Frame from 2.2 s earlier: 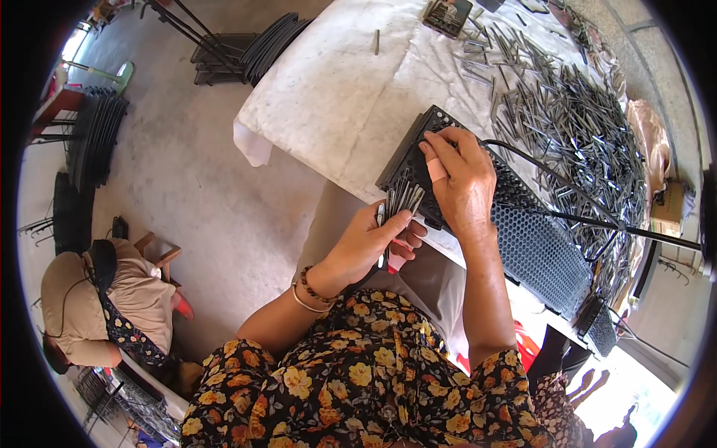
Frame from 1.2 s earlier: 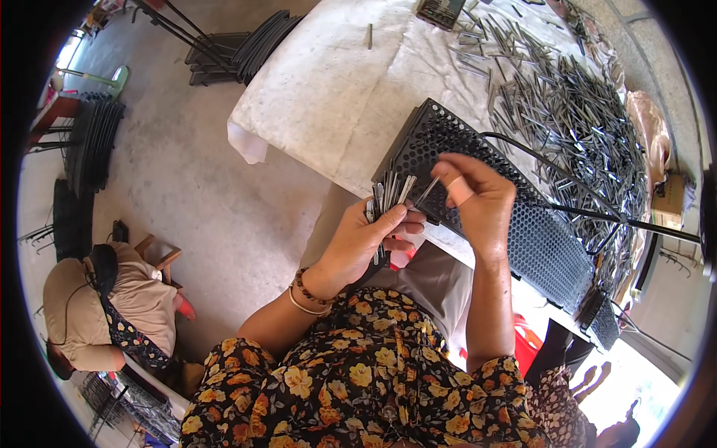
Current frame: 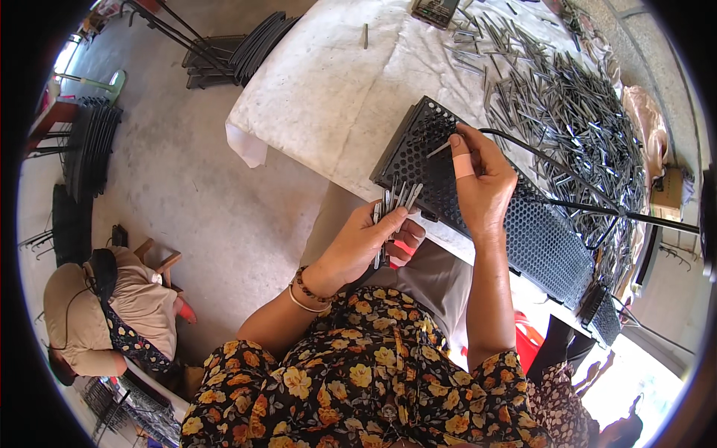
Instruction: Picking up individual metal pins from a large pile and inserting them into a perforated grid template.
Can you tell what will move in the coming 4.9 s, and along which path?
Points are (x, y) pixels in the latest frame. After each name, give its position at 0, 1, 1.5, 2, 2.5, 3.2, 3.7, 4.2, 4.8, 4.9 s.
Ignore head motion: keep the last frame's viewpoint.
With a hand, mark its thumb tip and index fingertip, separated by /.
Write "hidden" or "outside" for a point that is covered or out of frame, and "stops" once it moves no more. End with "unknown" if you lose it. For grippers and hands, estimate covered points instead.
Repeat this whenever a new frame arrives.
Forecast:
right hand: (457, 142)/(460, 132) (470, 149)/(469, 145) (468, 150)/(471, 143) (454, 156)/(459, 148) (457, 158)/(462, 147) (425, 173)/(422, 174) (444, 137)/(440, 128) (425, 145)/(426, 133) (427, 166)/(430, 154) (417, 179)/(420, 170)

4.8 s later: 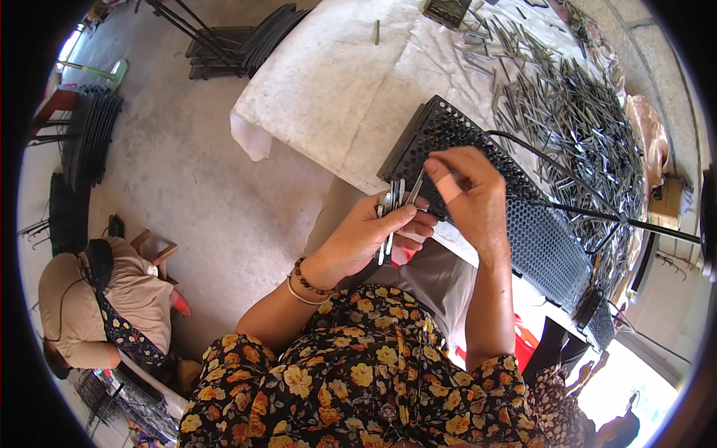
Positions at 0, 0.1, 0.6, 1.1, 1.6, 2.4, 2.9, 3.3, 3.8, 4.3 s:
left hand: (411, 205)/(424, 204) (415, 207)/(426, 206) (416, 209)/(427, 216) (416, 206)/(427, 212) (415, 207)/(427, 211) (420, 213)/(432, 219) (414, 206)/(425, 212) (415, 210)/(427, 210) (418, 207)/(429, 214) (420, 213)/(436, 218)
right hand: (436, 165)/(439, 153) (425, 178)/(428, 169) (460, 143)/(465, 136) (440, 151)/(447, 145) (442, 151)/(446, 140) (437, 150)/(444, 144) (447, 156)/(454, 150) (433, 182)/(437, 173) (468, 144)/(473, 137) (444, 153)/(450, 144)

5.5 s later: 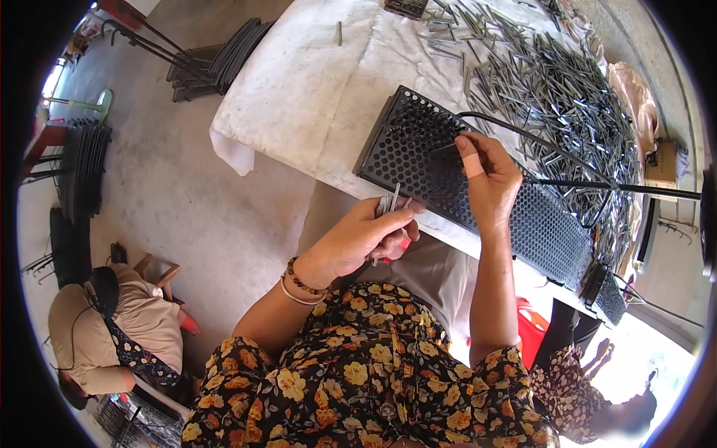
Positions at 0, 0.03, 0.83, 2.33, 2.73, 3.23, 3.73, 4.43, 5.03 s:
left hand: (409, 211)/(427, 212) (408, 214)/(426, 214) (403, 213)/(418, 220) (402, 191)/(419, 196) (403, 199)/(417, 204) (402, 202)/(417, 208) (400, 203)/(415, 209) (401, 214)/(415, 211) (401, 211)/(415, 215)
right hand: (462, 145)/(464, 139) (462, 143)/(465, 137) (450, 148)/(453, 138) (448, 175)/(446, 165) (446, 177)/(445, 166) (464, 142)/(466, 130) (443, 153)/(446, 140) (446, 142)/(452, 136) (433, 149)/(438, 139)

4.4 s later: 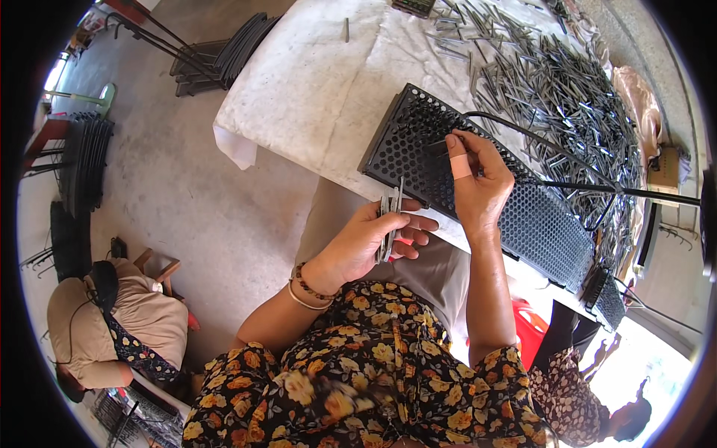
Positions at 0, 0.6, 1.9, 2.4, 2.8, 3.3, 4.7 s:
bundle of metal pins: (389, 220) (390, 219) (427, 226) (426, 220) (437, 226) (430, 227) (429, 231)
left hand: (406, 212)/(419, 210) (406, 209)/(419, 214) (444, 219)/(457, 228) (449, 224)/(458, 237) (458, 223)/(471, 231) (451, 223)/(462, 226) (448, 225)/(460, 231)
right hand: (452, 141)/(458, 135) (439, 148)/(444, 138) (458, 157)/(466, 147) (456, 209)/(451, 203) (503, 172)/(506, 160) (461, 157)/(467, 143) (482, 155)/(487, 145)

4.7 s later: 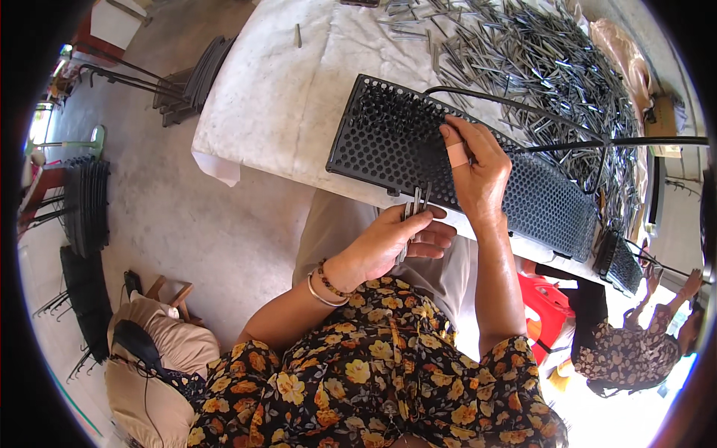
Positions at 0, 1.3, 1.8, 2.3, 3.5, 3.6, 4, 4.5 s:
bundle of metal pins: (410, 218) (410, 222) (409, 220) (405, 215) (395, 229) (391, 240) (388, 231) (393, 210)
left hand: (428, 210)/(444, 214) (423, 206)/(444, 216) (425, 208)/(445, 218) (413, 187)/(438, 194) (407, 229)/(421, 219) (399, 244)/(415, 233) (397, 224)/(415, 225) (396, 212)/(420, 214)
right hand: (449, 130)/(454, 119) (463, 132)/(469, 125) (447, 148)/(455, 138) (445, 203)/(448, 183) (476, 151)/(477, 141) (472, 151)/(474, 142) (466, 154)/(467, 143) (454, 163)/(456, 149)

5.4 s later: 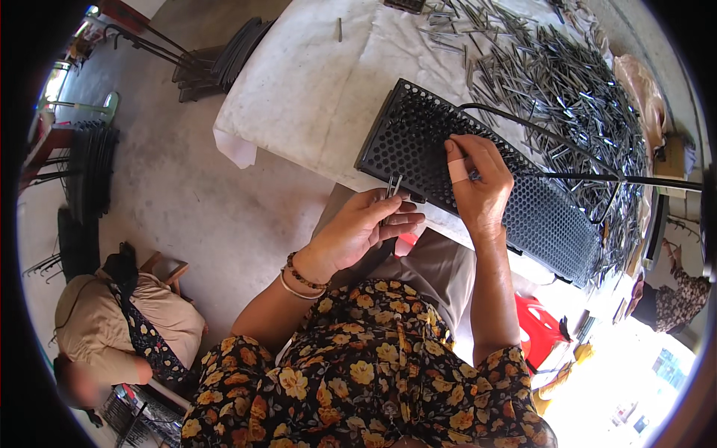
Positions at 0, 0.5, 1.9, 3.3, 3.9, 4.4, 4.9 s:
black smartphone: (404, 4) (404, 4) (404, 4) (404, 4) outside outside outside
left hand: (394, 194)/(413, 199) (392, 194)/(413, 197) (392, 201)/(412, 196) (356, 54)/(350, 42) outside (526, 50)/(510, 31) (572, 138)/(573, 103)
right hand: (452, 146)/(457, 138) (448, 155)/(454, 146) (470, 159)/(470, 146) (418, 254)/(413, 245) (396, 264)/(396, 251) (393, 265)/(392, 254) unknown

